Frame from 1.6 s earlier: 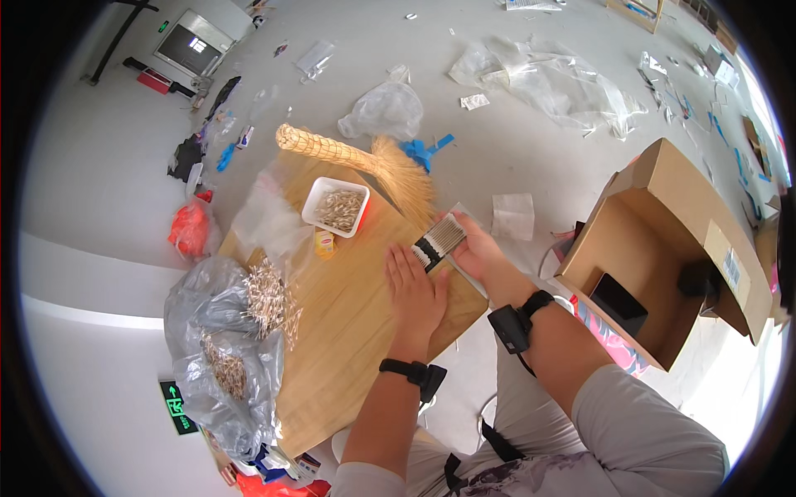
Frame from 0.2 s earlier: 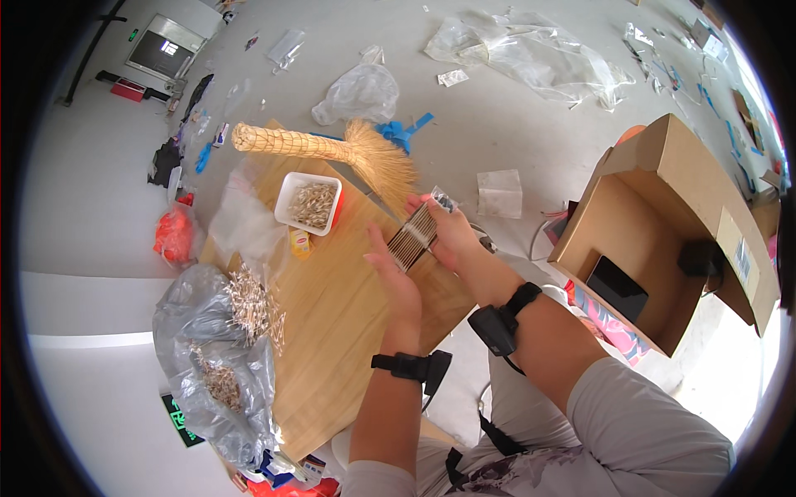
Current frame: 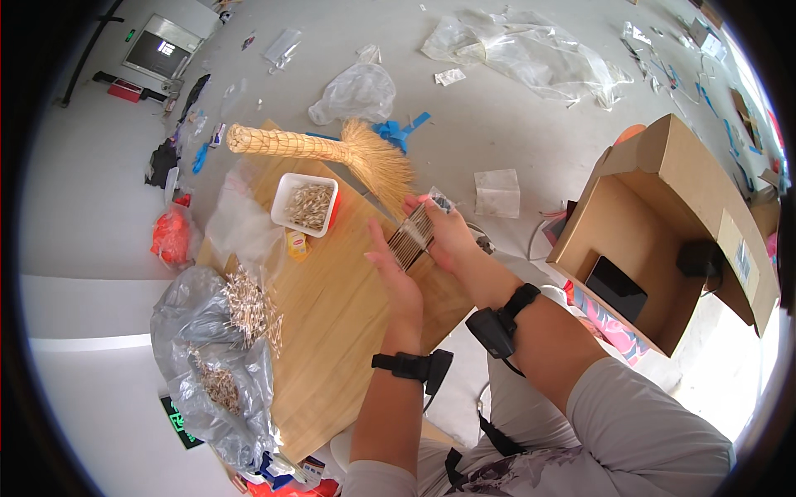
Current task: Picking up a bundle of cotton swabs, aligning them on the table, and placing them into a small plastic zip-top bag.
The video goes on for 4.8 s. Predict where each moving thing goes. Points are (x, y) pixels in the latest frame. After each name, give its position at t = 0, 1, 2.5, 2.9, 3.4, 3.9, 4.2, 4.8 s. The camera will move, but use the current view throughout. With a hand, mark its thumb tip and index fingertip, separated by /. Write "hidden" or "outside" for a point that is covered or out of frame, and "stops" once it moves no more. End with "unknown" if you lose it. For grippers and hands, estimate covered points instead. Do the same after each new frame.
neat bundle of cotton swabs: (412, 237) (427, 223) (419, 228) (419, 228) stops

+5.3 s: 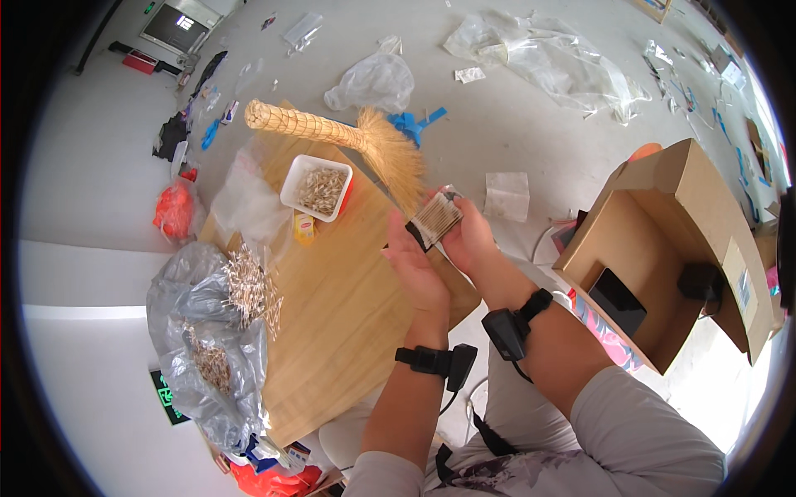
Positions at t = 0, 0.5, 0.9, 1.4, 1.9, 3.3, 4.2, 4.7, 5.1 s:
small bunch of loose cotton swabs: hidden hidden hidden hidden hidden (285, 315) (298, 300) (309, 305) (340, 309)
left hand: (382, 248)/(394, 210) (380, 260)/(392, 224) (394, 259)/(406, 218) unknown
right hand: (456, 200)/(441, 191) (454, 199)/(440, 190) (455, 206)/(440, 194) (450, 197)/(438, 188) (457, 204)/(446, 196) (369, 314)/(367, 317) (388, 289)/(386, 294) (382, 285)/(381, 287) (381, 286)/(376, 278)

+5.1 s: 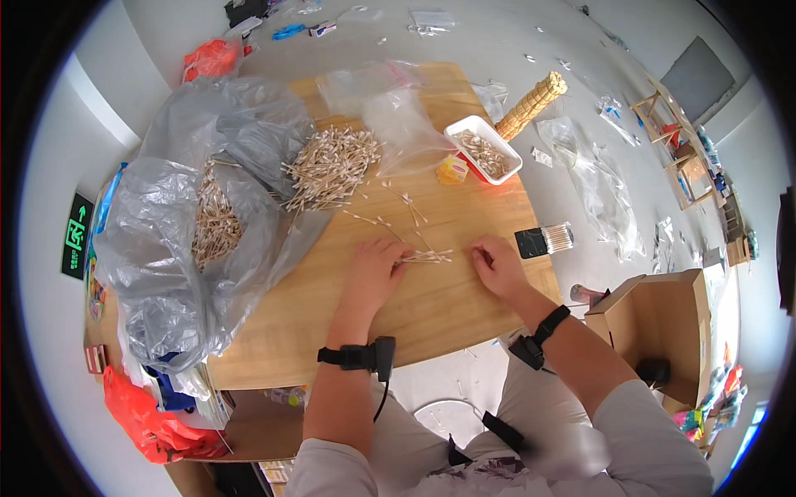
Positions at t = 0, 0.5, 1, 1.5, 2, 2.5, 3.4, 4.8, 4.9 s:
small bunch of loose cotton swabs: (424, 257) (422, 268) (444, 274) (430, 271) (425, 273) (422, 273) (418, 277) (422, 279) (424, 277)
left hand: (401, 264)/(406, 252) (417, 271)/(418, 243) (440, 280)/(442, 269) (429, 279)/(432, 268) (417, 280)/(421, 269) (407, 270)/(401, 228) (374, 269)/(381, 251) (424, 294)/(437, 260) (425, 290)/(434, 258)
right hand: (473, 260)/(470, 251) (444, 277)/(432, 262) (471, 244)/(455, 233) (401, 226)/(416, 210) (438, 231)/(441, 225) (445, 247)/(448, 242) (428, 290)/(423, 263) (471, 269)/(463, 259) (474, 273)/(467, 258)

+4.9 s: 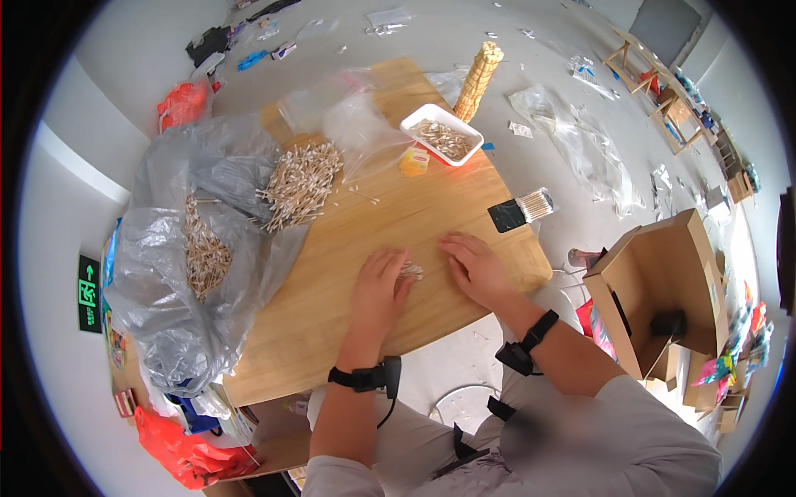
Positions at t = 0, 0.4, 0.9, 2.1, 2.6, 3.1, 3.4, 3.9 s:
small bunch of loose cotton swabs: (405, 271) (394, 270) (383, 247) (384, 268) (381, 260) (382, 265) (385, 265) (391, 265)
left hand: (409, 283)/(410, 251) (417, 297)/(388, 264) (400, 252)/(367, 222) (416, 307)/(390, 269) (413, 289)/(381, 252) (361, 259)/(361, 237) (370, 261)/(368, 244) (375, 256)/(375, 240)

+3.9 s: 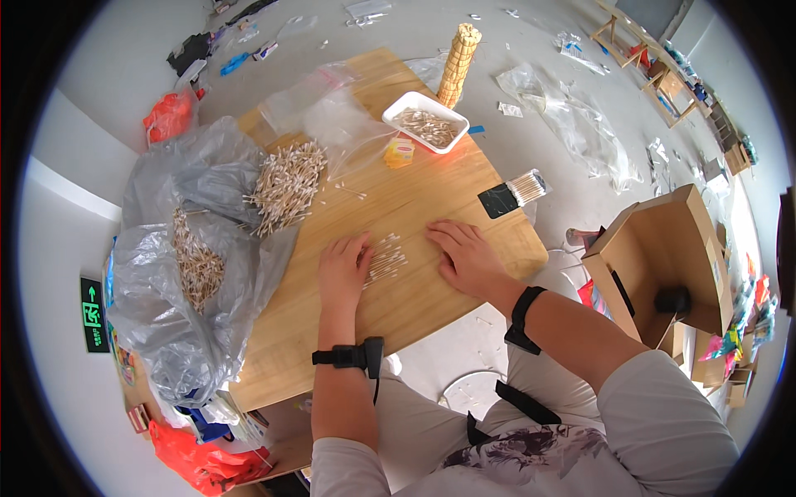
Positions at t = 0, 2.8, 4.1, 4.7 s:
left hand: (367, 251)/(366, 235) (371, 261)/(368, 225) (375, 270)/(368, 225) (372, 269)/(369, 226)

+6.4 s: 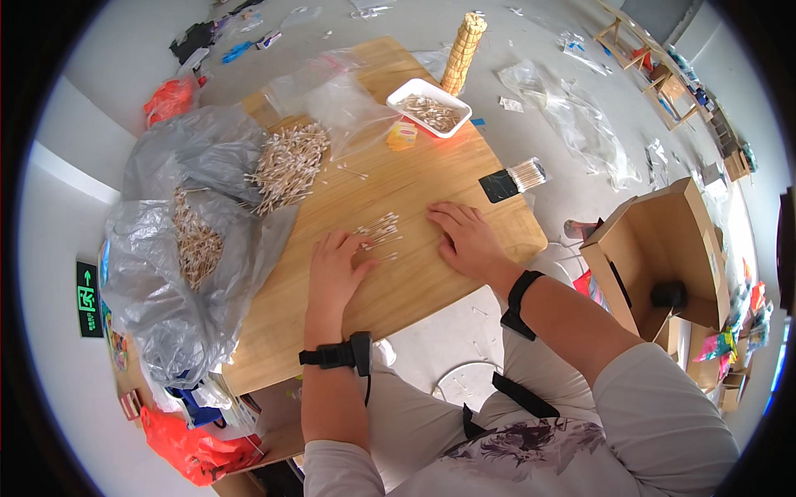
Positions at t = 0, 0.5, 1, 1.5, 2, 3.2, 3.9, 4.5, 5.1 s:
small bunch of loose cotton swabs: (378, 232) (378, 231) (380, 230) (378, 231) (383, 236) (387, 237) (376, 255) (390, 245) (381, 251)
left hand: (373, 262)/(367, 249) (381, 268)/(374, 261) (374, 257)/(370, 256) (354, 225)/(351, 217) (385, 255)/(371, 224) (407, 263)/(384, 226) (372, 253)/(358, 223) (356, 251)/(356, 219) (340, 248)/(358, 212)
right hand: (446, 239)/(433, 216) (447, 239)/(434, 216) (448, 240)/(434, 217) (447, 240)/(434, 218) (448, 240)/(434, 217) (445, 233)/(433, 211) (390, 286)/(379, 234) (415, 211)/(400, 196) (382, 239)/(381, 208)

